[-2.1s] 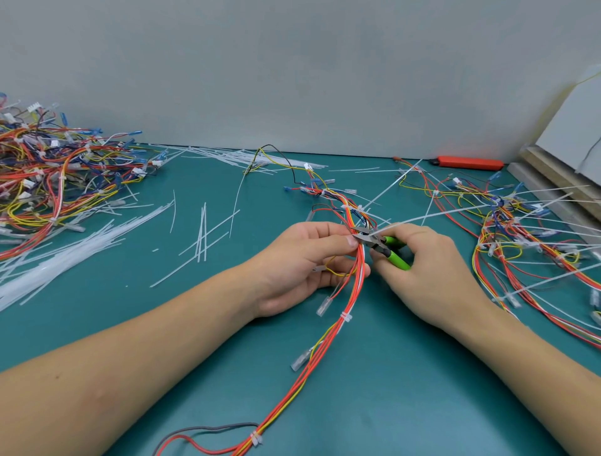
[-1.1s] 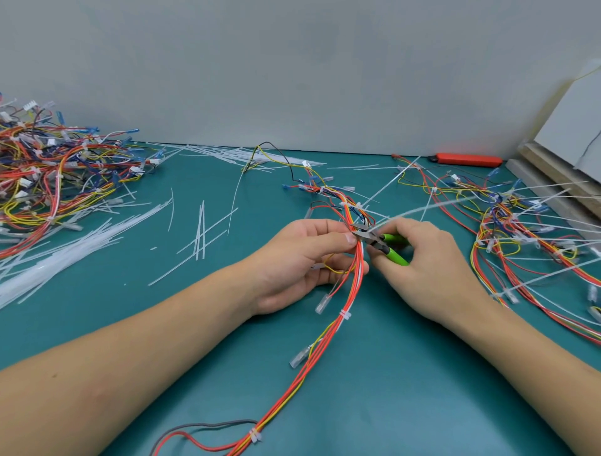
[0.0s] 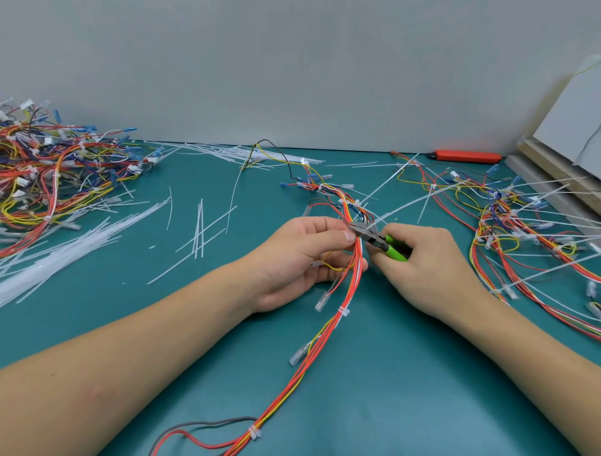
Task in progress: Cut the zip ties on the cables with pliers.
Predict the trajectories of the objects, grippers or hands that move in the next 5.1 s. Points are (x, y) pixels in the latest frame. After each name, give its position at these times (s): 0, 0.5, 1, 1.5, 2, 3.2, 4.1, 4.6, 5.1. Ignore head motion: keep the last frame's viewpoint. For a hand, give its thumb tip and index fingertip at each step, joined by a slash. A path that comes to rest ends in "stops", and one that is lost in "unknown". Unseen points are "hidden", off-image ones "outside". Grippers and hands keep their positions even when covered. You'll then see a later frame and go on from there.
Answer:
right hand: (375, 250)/(383, 258) (371, 252)/(364, 237) (373, 251)/(391, 262) (374, 252)/(368, 238) (370, 247)/(388, 259) (374, 250)/(390, 262) (363, 246)/(396, 265) (370, 250)/(363, 233) (369, 249)/(391, 264)

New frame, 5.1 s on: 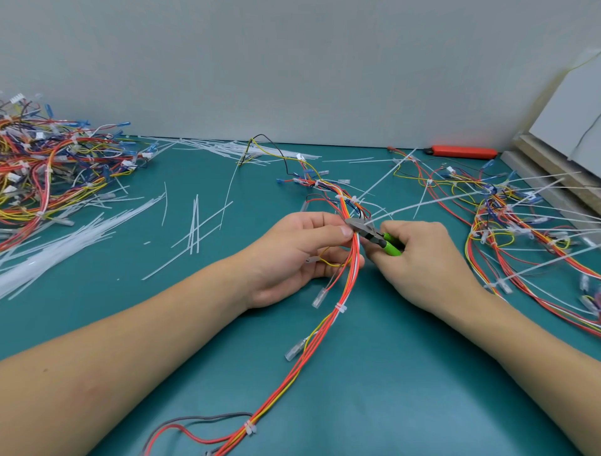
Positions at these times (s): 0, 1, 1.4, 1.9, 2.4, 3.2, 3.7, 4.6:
right hand: (365, 244)/(387, 258) (363, 242)/(393, 261) (369, 246)/(362, 233) (365, 243)/(377, 259) (369, 246)/(358, 229) (370, 248)/(361, 232) (368, 246)/(381, 259) (367, 245)/(375, 254)

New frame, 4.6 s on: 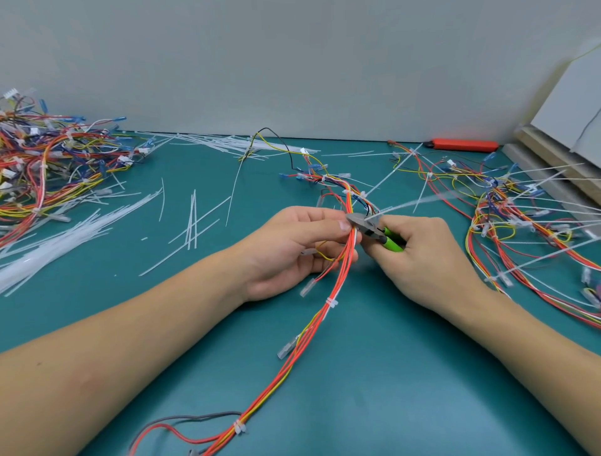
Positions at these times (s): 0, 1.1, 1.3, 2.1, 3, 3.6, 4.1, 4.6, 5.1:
right hand: (367, 239)/(374, 249) (369, 240)/(373, 245) (369, 241)/(359, 235) (362, 237)/(365, 240) (367, 237)/(373, 244) (369, 242)/(365, 239) (367, 240)/(359, 229) (368, 234)/(376, 246) (366, 239)/(362, 214)

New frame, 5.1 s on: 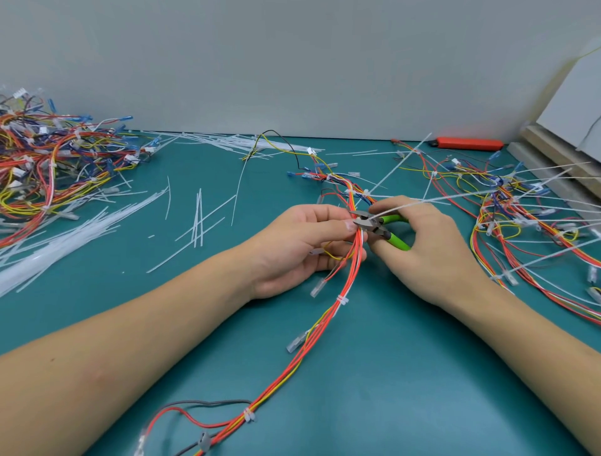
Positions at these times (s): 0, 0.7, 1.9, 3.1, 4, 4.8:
right hand: (370, 237)/(367, 212) (372, 239)/(372, 236) (372, 237)/(364, 221) (374, 238)/(387, 249) (374, 237)/(386, 247) (373, 239)/(373, 234)

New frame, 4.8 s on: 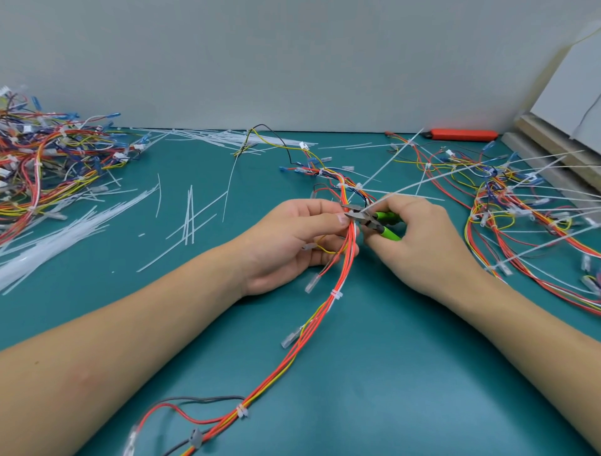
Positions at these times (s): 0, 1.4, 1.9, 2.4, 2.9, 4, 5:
right hand: (367, 232)/(366, 228) (367, 233)/(359, 212) (365, 228)/(381, 238) (367, 232)/(356, 216) (370, 231)/(383, 240) (365, 233)/(354, 215) (367, 233)/(360, 208)

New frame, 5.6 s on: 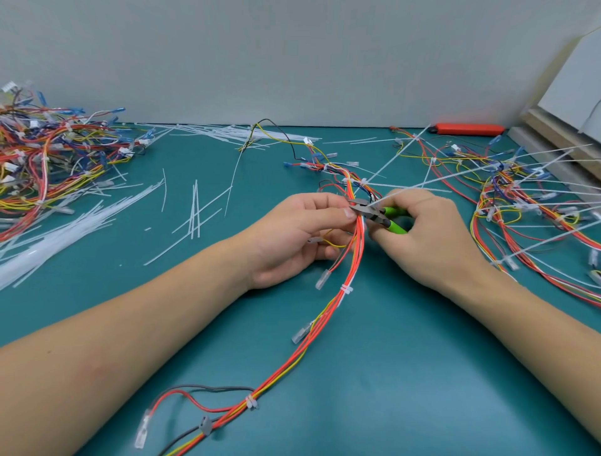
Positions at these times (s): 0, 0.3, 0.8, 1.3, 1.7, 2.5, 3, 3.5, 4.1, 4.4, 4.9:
right hand: (371, 226)/(370, 221) (372, 227)/(362, 206) (371, 225)/(373, 224) (372, 227)/(366, 215) (370, 224)/(370, 215) (362, 222)/(387, 237) (368, 224)/(366, 207) (368, 224)/(380, 231) (360, 221)/(381, 234) (366, 224)/(362, 212) (359, 217)/(397, 235)

